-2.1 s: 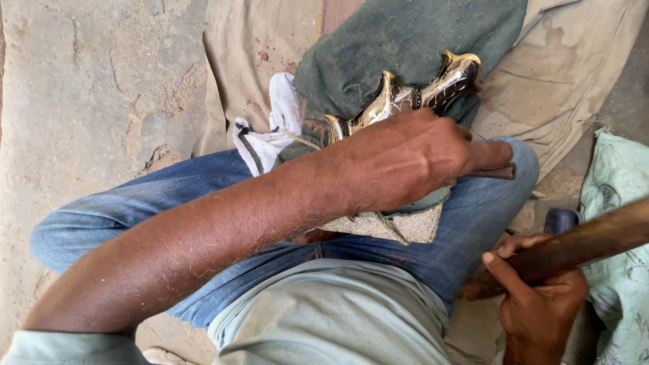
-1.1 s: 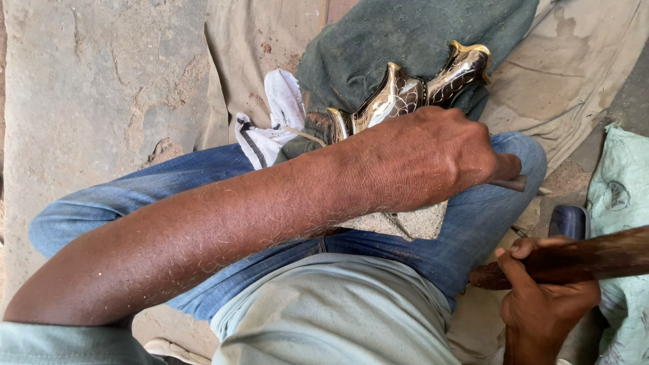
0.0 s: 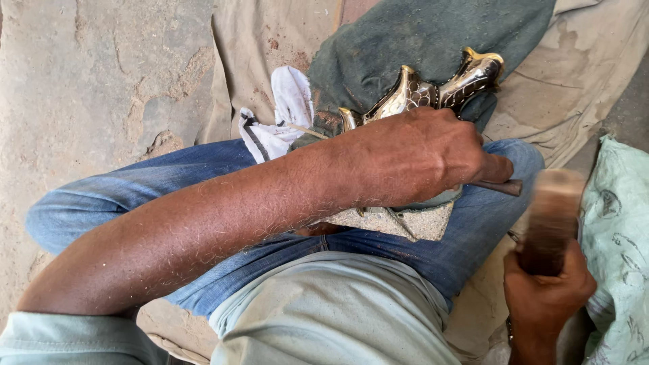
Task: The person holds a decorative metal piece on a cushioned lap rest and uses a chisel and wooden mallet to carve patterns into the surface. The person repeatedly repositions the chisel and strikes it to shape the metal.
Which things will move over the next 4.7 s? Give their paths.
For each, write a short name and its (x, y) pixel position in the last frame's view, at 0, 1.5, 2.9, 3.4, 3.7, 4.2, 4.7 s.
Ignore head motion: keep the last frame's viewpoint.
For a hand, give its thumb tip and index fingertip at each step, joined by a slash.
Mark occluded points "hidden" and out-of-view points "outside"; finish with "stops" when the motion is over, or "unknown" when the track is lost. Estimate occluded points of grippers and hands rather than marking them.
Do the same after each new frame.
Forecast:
wooden mallet stick: (551, 223) (599, 248) outside outside outside outside outside
metal chisel: (492, 186) (488, 174) (482, 173) (481, 174) (475, 176) (471, 172) (445, 137)
left hand: (488, 175)/(516, 170) (458, 161)/(521, 161) (464, 171)/(509, 156) (457, 166)/(501, 149) (449, 183)/(493, 161) (445, 183)/(480, 156) (428, 152)/(458, 113)
right hand: (510, 248)/(529, 244) (530, 246)/(559, 239) (574, 243)/(590, 244) (582, 244)/(599, 241) (583, 245)/(606, 242) (580, 232)/(607, 232) (594, 281)/(610, 280)

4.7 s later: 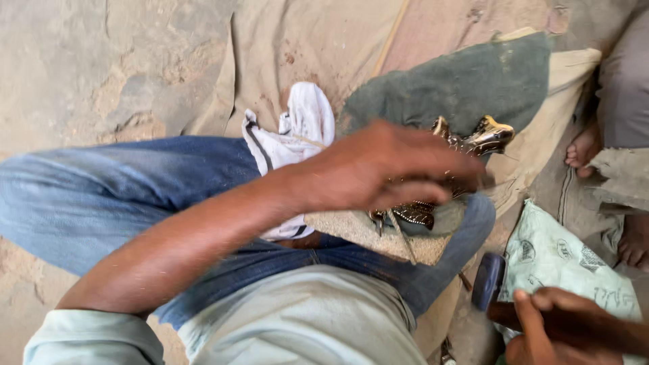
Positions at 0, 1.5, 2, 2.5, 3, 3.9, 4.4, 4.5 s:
wooden mallet stick: (588, 326) (541, 197) (451, 228) (541, 265) (465, 226) (490, 274) (571, 230) (575, 253)
metal chisel: (472, 182) (404, 214) (388, 207) (388, 206) (394, 203) (389, 193) (423, 156) (432, 168)
thin beige rope: (393, 221) (393, 221) (380, 192) (421, 208) (403, 204) (415, 217) stops
left hand: (452, 192)/(487, 167) (368, 224)/(394, 195) (357, 221)/(381, 193) (356, 216)/(381, 188) (362, 218)/(386, 189) (374, 203)/(397, 186) (425, 182)/(429, 149) (428, 192)/(435, 156)
right hand: (517, 313)/(529, 312) (458, 224)/(481, 214) (393, 259)/(417, 246) (450, 267)/(476, 260) (415, 277)/(427, 266) (435, 292)/(447, 288) (477, 269)/(506, 249) (506, 262)/(537, 243)

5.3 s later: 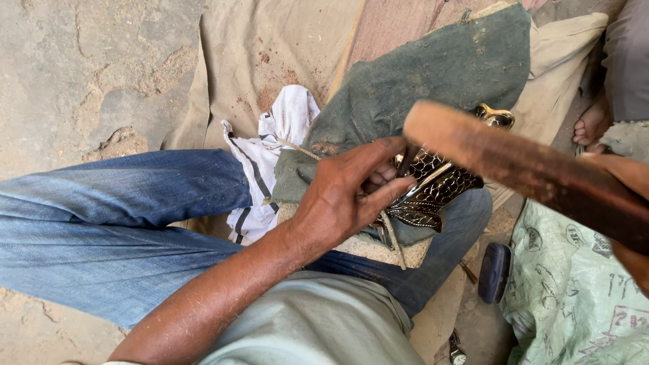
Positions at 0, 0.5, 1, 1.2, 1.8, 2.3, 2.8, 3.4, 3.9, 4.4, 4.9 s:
wooden mallet stick: (537, 174) (543, 199) (545, 186) (567, 191) (537, 200) (531, 205) (571, 173) (514, 60) (598, 33) (555, 47) (527, 59)
metal chisel: (406, 162) (424, 173) (413, 169) (420, 186) (422, 177) (422, 183) (374, 115) (384, 116) (386, 115) (388, 117) (396, 120)
left hand: (407, 187)/(405, 143) (414, 194)/(426, 156) (411, 199)/(418, 162) (409, 207)/(424, 173) (412, 203)/(424, 163) (415, 200)/(433, 170) (386, 138)/(370, 123) (397, 141)/(378, 112) (397, 142)/(379, 113) (399, 144)/(383, 112) (406, 149)/(391, 120)
right hand: (559, 195)/(571, 190) (556, 243)/(575, 201) (560, 247)/(575, 205) (566, 259)/(582, 219) (564, 250)/(580, 208) (553, 252)/(574, 212) (520, 223)/(543, 200) (541, 126)/(554, 115) (536, 112)/(533, 72) (526, 119)/(523, 82) (529, 134)/(520, 67)

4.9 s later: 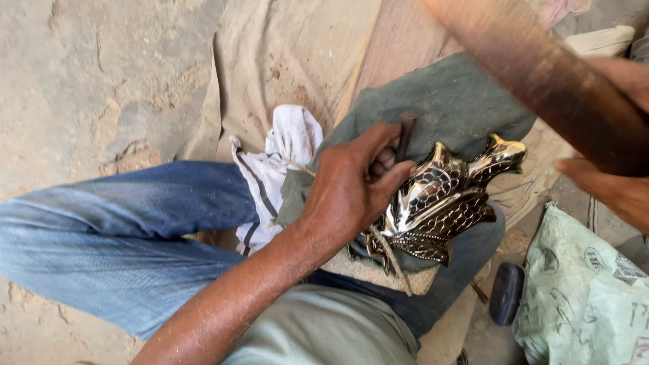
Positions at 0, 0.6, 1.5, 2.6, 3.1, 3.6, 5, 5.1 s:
wooden mallet stick: (542, 81) (594, 79) (593, 90) (541, 120) (529, 118) outside (473, 241) (470, 242)
metal chisel: (404, 141) (407, 142) (415, 150) (416, 161) (416, 168) (343, 138) (409, 193) (421, 195)
left hand: (413, 171)/(398, 141) (414, 171)/(400, 147) (418, 177)/(406, 147) (419, 187)/(409, 153) (418, 193)/(408, 160) (365, 166)/(351, 144) (412, 222)/(414, 191) (420, 225)/(424, 192)
right hand: (543, 158)/(535, 90) (578, 161)/(555, 114) (563, 153)/(579, 142) (561, 159)/(571, 151) (567, 161)/(576, 144) (589, 203)/(609, 174) (441, 253)/(451, 242) (438, 253)/(448, 242)

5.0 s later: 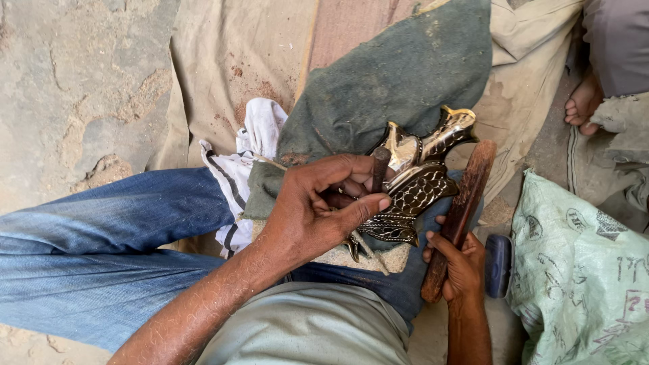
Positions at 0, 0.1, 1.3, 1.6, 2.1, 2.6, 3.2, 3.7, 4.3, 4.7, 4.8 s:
wooden mallet stick: (459, 218) (457, 219) (529, 269) (560, 282) (509, 286) (500, 256) (518, 224) (497, 215) (551, 238) (549, 246) (508, 214)
metal chisel: (378, 174) (390, 174) (484, 169) (487, 192) (485, 201) (471, 199) (472, 170) (464, 168) (465, 161) (467, 166) (466, 175)
left hand: (385, 203)/(384, 172) (393, 205)/(393, 171) (462, 190)/(498, 151) (470, 203)/(514, 175) (464, 205)/(498, 196) (452, 188)/(495, 186) (450, 186)/(476, 160) (439, 181)/(472, 152) (440, 181)/(470, 153) (442, 184)/(472, 155) (434, 186)/(465, 161)
right hand: (429, 234)/(438, 222) (426, 234)/(435, 222) (463, 293)/(494, 263) (484, 298)/(516, 279) (450, 301)/(469, 289) (475, 297)/(496, 284) (496, 274)/(517, 268) (497, 271)/(509, 265) (493, 256)/(504, 264) (496, 258)/(504, 265) (497, 261)/(514, 256)

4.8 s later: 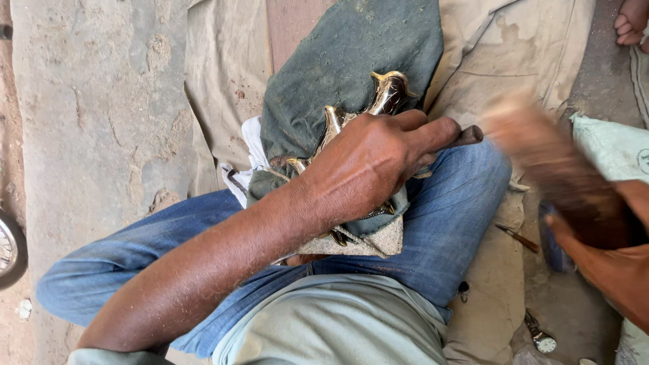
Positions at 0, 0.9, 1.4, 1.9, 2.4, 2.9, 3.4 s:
wooden mallet stick: (560, 172) (618, 214) (572, 180) (602, 165) (620, 216) (546, 189) (605, 223)
metal chisel: (458, 140) (453, 145) (453, 146) (446, 143) (447, 151) (444, 160) (440, 168)
left hand: (429, 159)/(452, 126) (429, 162)/(447, 135) (425, 167)/(440, 141) (424, 172)/(437, 140) (419, 174)/(438, 143) (414, 177)/(429, 154) (405, 179)/(432, 156)
right hand: (555, 228)/(576, 220) (564, 209)/(575, 214) (560, 222)/(575, 231) (558, 232)/(569, 246) (560, 225)/(569, 240) (548, 232)/(567, 212) (546, 221)/(564, 222)

